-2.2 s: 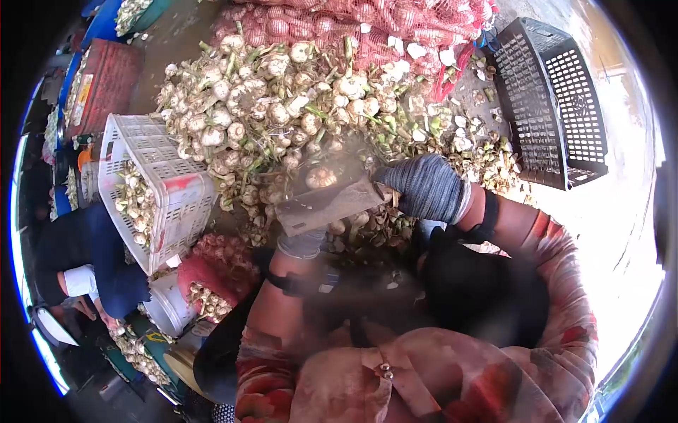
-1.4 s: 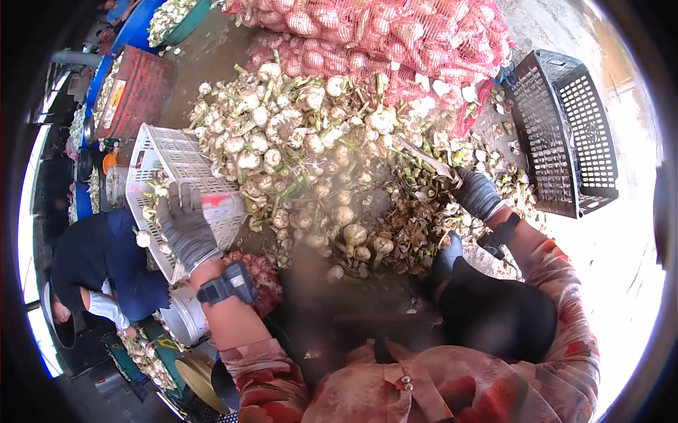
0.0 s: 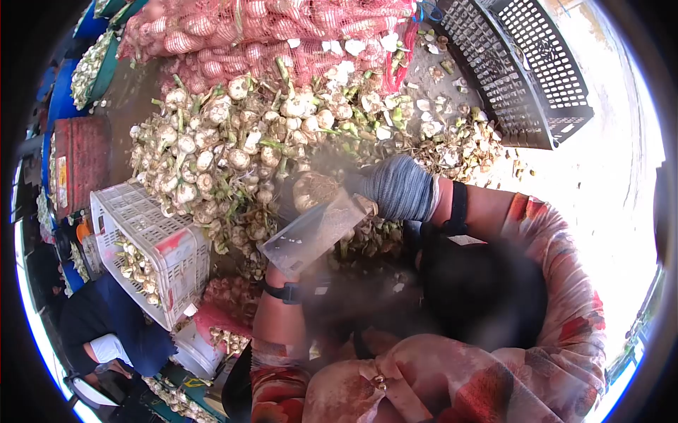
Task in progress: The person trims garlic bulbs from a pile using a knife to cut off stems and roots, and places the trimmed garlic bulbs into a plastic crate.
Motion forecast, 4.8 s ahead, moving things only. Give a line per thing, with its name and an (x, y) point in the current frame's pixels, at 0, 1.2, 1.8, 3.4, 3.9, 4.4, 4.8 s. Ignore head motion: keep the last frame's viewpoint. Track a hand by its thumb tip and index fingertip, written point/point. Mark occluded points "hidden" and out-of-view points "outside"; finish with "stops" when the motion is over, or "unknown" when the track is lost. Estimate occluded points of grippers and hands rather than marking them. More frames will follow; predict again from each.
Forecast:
cleaver knife: (315, 231) (364, 143) (355, 125) (612, 238) (569, 194) (530, 164) (503, 147)
garlic bulb: (315, 191) (188, 229) hidden hidden hidden hidden hidden
garlic bulb: hidden (228, 163) (213, 108) hidden hidden hidden hidden
left hand: (335, 234)/(318, 189) (194, 236)/(193, 224) (223, 125)/(206, 99) (494, 230)/(516, 203) unknown
right hand: (374, 189)/(356, 174) (399, 156)/(407, 151) (384, 153)/(392, 145) (579, 279)/(582, 275) unknown

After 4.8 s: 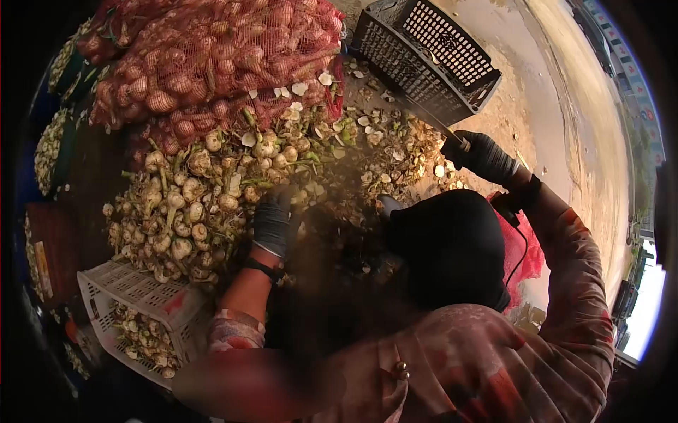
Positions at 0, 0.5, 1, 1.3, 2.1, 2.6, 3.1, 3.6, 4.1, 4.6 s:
cleaver knife: (432, 119) (361, 126) (362, 128) (342, 148) (304, 143) (307, 213) (325, 156) (314, 218) (352, 139) (349, 135)
garlic bulb: hidden hidden hidden hidden (307, 175) (303, 192) (305, 210) (298, 203) (154, 312) hidden
left hand: (298, 208)/(294, 191) (340, 181)/(334, 160) (338, 153)/(335, 141) (338, 163)/(336, 155) (320, 179)/(310, 164) (318, 206)/(311, 190) (333, 212)/(306, 197) (309, 210)/(291, 199) (155, 301)/(155, 277) (317, 153)/(294, 148)
right hand: (449, 152)/(447, 150) (385, 141)/(385, 135) (382, 147)/(383, 140) (374, 158)/(371, 147) (332, 176)/(331, 179) (357, 186)/(339, 179) (359, 166)/(355, 153) (361, 195)/(342, 187) (379, 155)/(381, 146) (370, 152)/(373, 142)

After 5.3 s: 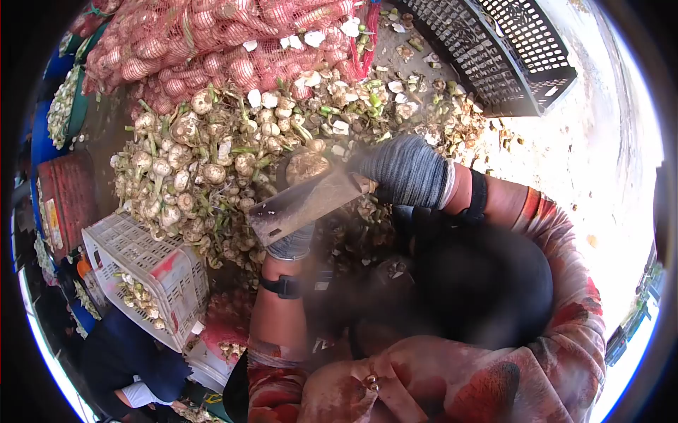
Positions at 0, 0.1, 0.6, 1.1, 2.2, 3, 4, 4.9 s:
cleaver knife: (305, 205) (304, 213) (335, 166) (324, 210) (357, 126) (370, 108) (371, 112) (363, 104)
garlic bulb: (307, 168) (307, 171) (317, 191) (313, 178) (199, 244) hidden hidden hidden
left hand: (310, 201)/(301, 182) (303, 203)/(296, 187) (343, 203)/(320, 174) (318, 192)/(316, 164) (178, 245)/(180, 231) (312, 127)/(302, 114) (303, 126)/(298, 112) (261, 159)/(269, 139)
right hand: (377, 184)/(351, 164) (377, 189)/(352, 170) (385, 157)/(378, 145) (375, 181)/(358, 169) (390, 149)/(398, 138) (389, 138)/(395, 132) (383, 139)/(390, 129) (382, 137)/(385, 128)

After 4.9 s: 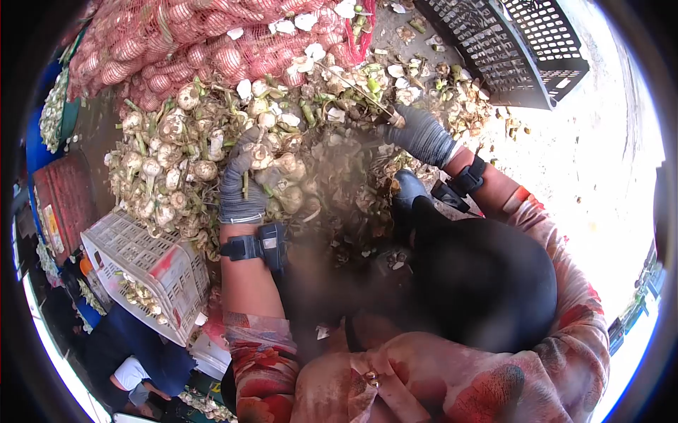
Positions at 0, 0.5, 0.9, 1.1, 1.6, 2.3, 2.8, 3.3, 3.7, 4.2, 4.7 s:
cleaver knife: (360, 92) (357, 100) (330, 116) (317, 119) (307, 133) (317, 137) (319, 144) (330, 149) (336, 163) (335, 75) (312, 202)
small garlic bulbs with stems: (260, 157) (251, 219) (248, 263) (207, 322) hidden hidden hidden hidden hidden hidden hidden
garlic bulb: hidden hidden hidden hidden hidden hidden hidden (294, 206) (304, 185) (322, 151) (310, 163)
left hand: (249, 158)/(258, 135) (333, 208)/(322, 188) (240, 249)/(244, 241) (193, 306)/(199, 294) (229, 348)/(227, 345) (215, 322)/(216, 314) (276, 233)/(267, 226) (250, 191)/(271, 177) (342, 176)/(340, 163) (342, 161)/(332, 135) (326, 179)/(318, 155)
right hand: (381, 128)/(384, 117) (379, 141)/(386, 128) (358, 155)/(354, 144) (347, 157)/(342, 149) (340, 166)/(336, 158) (341, 170)/(345, 156) (353, 168)/(359, 149) (371, 171)/(370, 148) (393, 166)/(395, 153) (358, 146)/(359, 137) (391, 176)/(365, 158)

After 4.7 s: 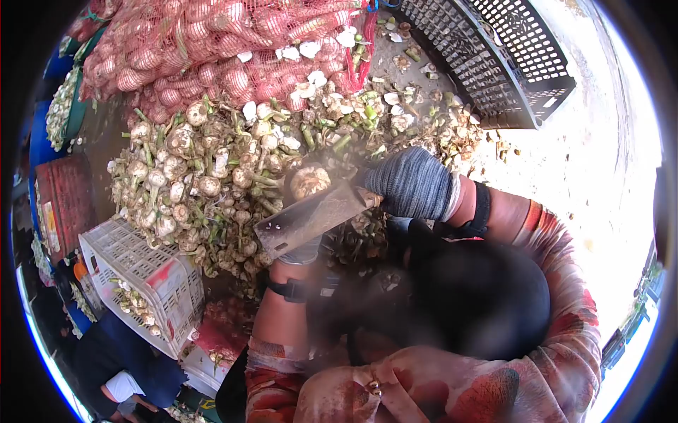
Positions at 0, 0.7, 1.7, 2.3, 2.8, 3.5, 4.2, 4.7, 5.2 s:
cleaver knife: (311, 218) (372, 112) (308, 219) (338, 132) (315, 197) (355, 134) (316, 213) (361, 146) (309, 165)
garlic bulb: (309, 183) (127, 318) hidden hidden hidden hidden hidden hidden hidden
garlic bulb: hidden hidden (303, 192) (328, 190) (331, 206) hidden hidden hidden hidden
garlic bulb: hidden hidden hidden hidden hidden hidden (309, 179) (335, 203) (338, 192)
left hand: (325, 198)/(317, 176) (125, 314)/(129, 296) (320, 206)/(297, 183) (349, 191)/(315, 165) (326, 188)/(325, 177) (290, 172)/(288, 154) (329, 201)/(315, 177) (352, 204)/(335, 180) (333, 182)/(335, 159)
right hand: (384, 195)/(360, 178) (394, 141)/(400, 124) (373, 207)/(354, 188) (367, 178)/(361, 173) (371, 190)/(365, 165) (387, 162)/(396, 147) (384, 202)/(363, 182) (390, 167)/(391, 154) (352, 198)/(344, 167)

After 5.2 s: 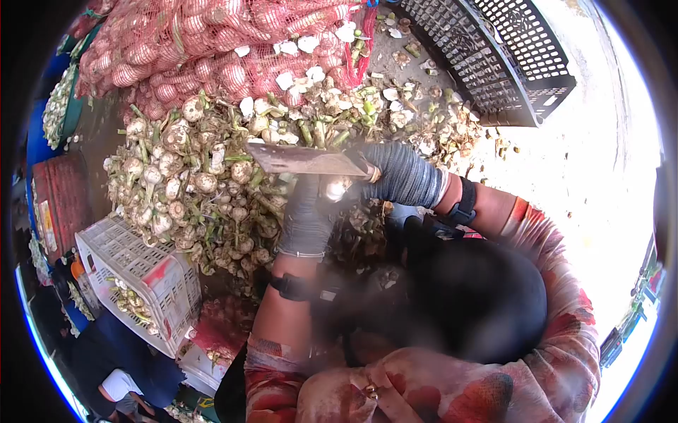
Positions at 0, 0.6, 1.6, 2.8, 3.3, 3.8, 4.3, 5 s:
cleaver knife: (307, 161) (397, 125) (314, 193) (306, 161) (392, 122) (339, 157) (324, 115) (323, 198)
garlic bulb: (337, 188) (117, 305) hidden hidden hidden hidden hidden hidden
garlic bulb: hidden hidden (298, 173) (344, 191) (123, 299) hidden hidden hidden
garlic bulb: hidden hidden hidden hidden hidden hidden (344, 172) (322, 169)
left hand: (332, 178)/(334, 155) (117, 314)/(110, 266) (306, 195)/(299, 173) (327, 176)/(327, 158) (135, 279)/(141, 241) (293, 150)/(298, 137) (350, 180)/(337, 160) (334, 189)/(328, 166)
right hand: (351, 195)/(343, 163) (401, 152)/(403, 140) (379, 193)/(366, 176) (356, 197)/(349, 163) (395, 147)/(399, 137) (376, 176)/(381, 160) (356, 165)/(357, 153) (390, 190)/(374, 171)

